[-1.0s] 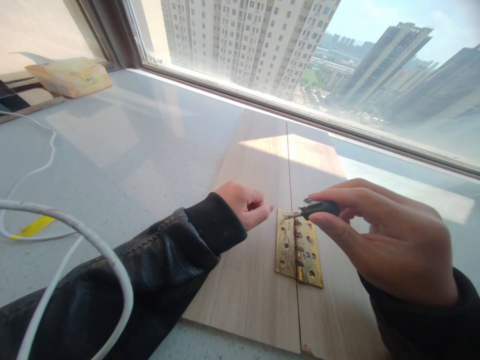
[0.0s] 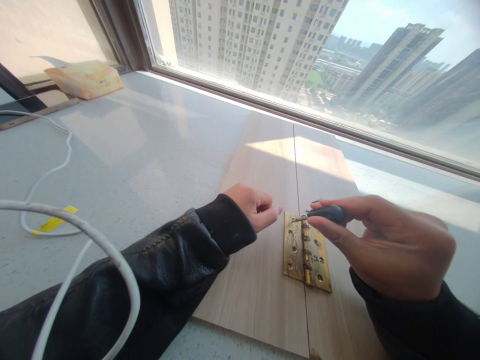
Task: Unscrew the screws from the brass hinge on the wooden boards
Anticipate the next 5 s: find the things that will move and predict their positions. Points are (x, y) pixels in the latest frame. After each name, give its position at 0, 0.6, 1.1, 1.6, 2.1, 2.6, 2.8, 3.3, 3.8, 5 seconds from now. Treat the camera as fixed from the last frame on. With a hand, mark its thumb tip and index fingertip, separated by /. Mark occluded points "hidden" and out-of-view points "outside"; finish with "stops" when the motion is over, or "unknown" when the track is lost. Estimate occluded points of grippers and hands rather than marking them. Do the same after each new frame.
black-handled screwdriver: (321, 214) (332, 212) (323, 211) (321, 213) (328, 212) (333, 212) (322, 214) (322, 221) (322, 214) (350, 208)
right hand: (311, 214)/(324, 209) (319, 209)/(322, 192) (332, 211)/(319, 201) (315, 217)/(325, 208) (319, 215)/(339, 214) (323, 209)/(327, 201) (331, 223)/(317, 201) (339, 232)/(321, 219) (328, 222)/(328, 211) (330, 216)/(371, 230)

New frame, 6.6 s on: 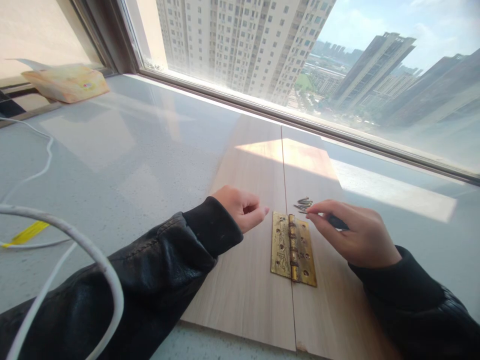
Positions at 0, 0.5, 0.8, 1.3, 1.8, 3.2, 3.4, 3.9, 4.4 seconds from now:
black-handled screwdriver: (336, 222) (319, 234) (318, 232) (314, 236) (311, 236) (309, 236) (306, 234) hidden hidden
small metal screw: (303, 212) (285, 220) (284, 227) (281, 229) stops
right hand: (311, 218)/(308, 215) (297, 230)/(289, 224) (295, 228)/(290, 225) (290, 231)/(286, 230) (289, 233)/(282, 231) (285, 233)/(284, 233) (285, 234)/(282, 228) (288, 235)/(282, 232) (288, 238)/(282, 238)

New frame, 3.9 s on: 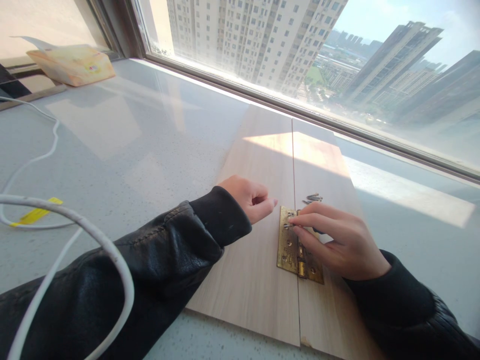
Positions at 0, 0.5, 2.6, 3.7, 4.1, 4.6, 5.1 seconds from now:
left hand: (275, 201)/(253, 211) (275, 201)/(252, 211) (265, 194)/(252, 206) stops

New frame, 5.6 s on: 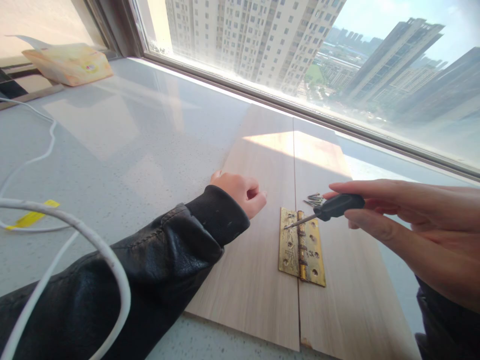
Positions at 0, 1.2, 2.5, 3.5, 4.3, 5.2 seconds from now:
black-handled screwdriver: (327, 209) (334, 214) (323, 208) hidden (328, 217) (361, 250)
left hand: (264, 195)/(250, 206) (272, 203)/(260, 207) (267, 199)/(258, 207) stops
right hand: (344, 214)/(337, 186) (338, 210)/(340, 205) (312, 212)/(323, 207) unknown

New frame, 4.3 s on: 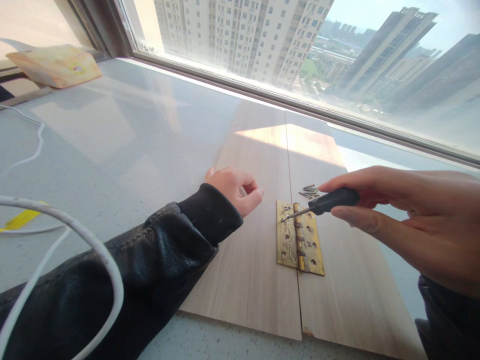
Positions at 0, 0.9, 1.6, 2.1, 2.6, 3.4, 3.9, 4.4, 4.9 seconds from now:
black-handled screwdriver: (323, 205) (359, 238) (355, 242) (356, 239) (348, 228) (342, 215) (336, 204) (335, 204) (332, 205)
left hand: (261, 191)/(254, 200) (261, 192)/(255, 200) (261, 191)/(254, 200) (262, 192)/(255, 200) (262, 192)/(255, 201) (262, 192)/(255, 201) (262, 193)/(254, 201) (276, 239)/(259, 224) (278, 237)/(258, 228)
right hand: (335, 210)/(324, 193) (380, 235)/(376, 231) (371, 237)/(371, 237) (374, 236)/(369, 236) (365, 238)/(361, 228) unknown

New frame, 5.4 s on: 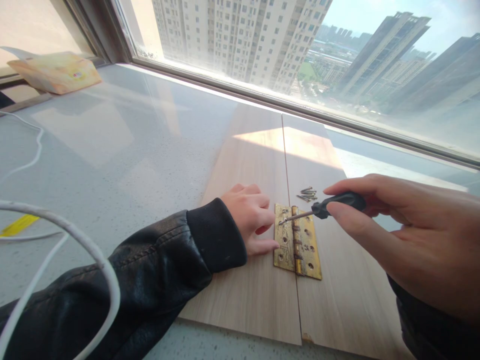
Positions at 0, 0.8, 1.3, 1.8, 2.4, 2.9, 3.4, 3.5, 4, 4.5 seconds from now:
black-handled screwdriver: (325, 208) (316, 207) (310, 202) (320, 210) (315, 201) (317, 195) (322, 193) (320, 193) (320, 199) (322, 203)
left hand: (280, 244)/(255, 232) (277, 233)/(257, 230) (276, 232)/(257, 231) (277, 231)/(258, 230) (344, 209)/(318, 200) (332, 214)/(336, 202) (343, 209)/(325, 203) (334, 211)/(334, 204) (340, 216)/(317, 205) (334, 217)/(333, 214)
right hand: (331, 203)/(329, 196) (315, 204)/(324, 201) (335, 199)/(317, 181) (325, 209)/(340, 200) (323, 193)/(331, 197) (348, 184)/(338, 177) (338, 189)/(341, 200) (346, 185)/(334, 181) (324, 200)/(321, 196) (336, 192)/(317, 181)

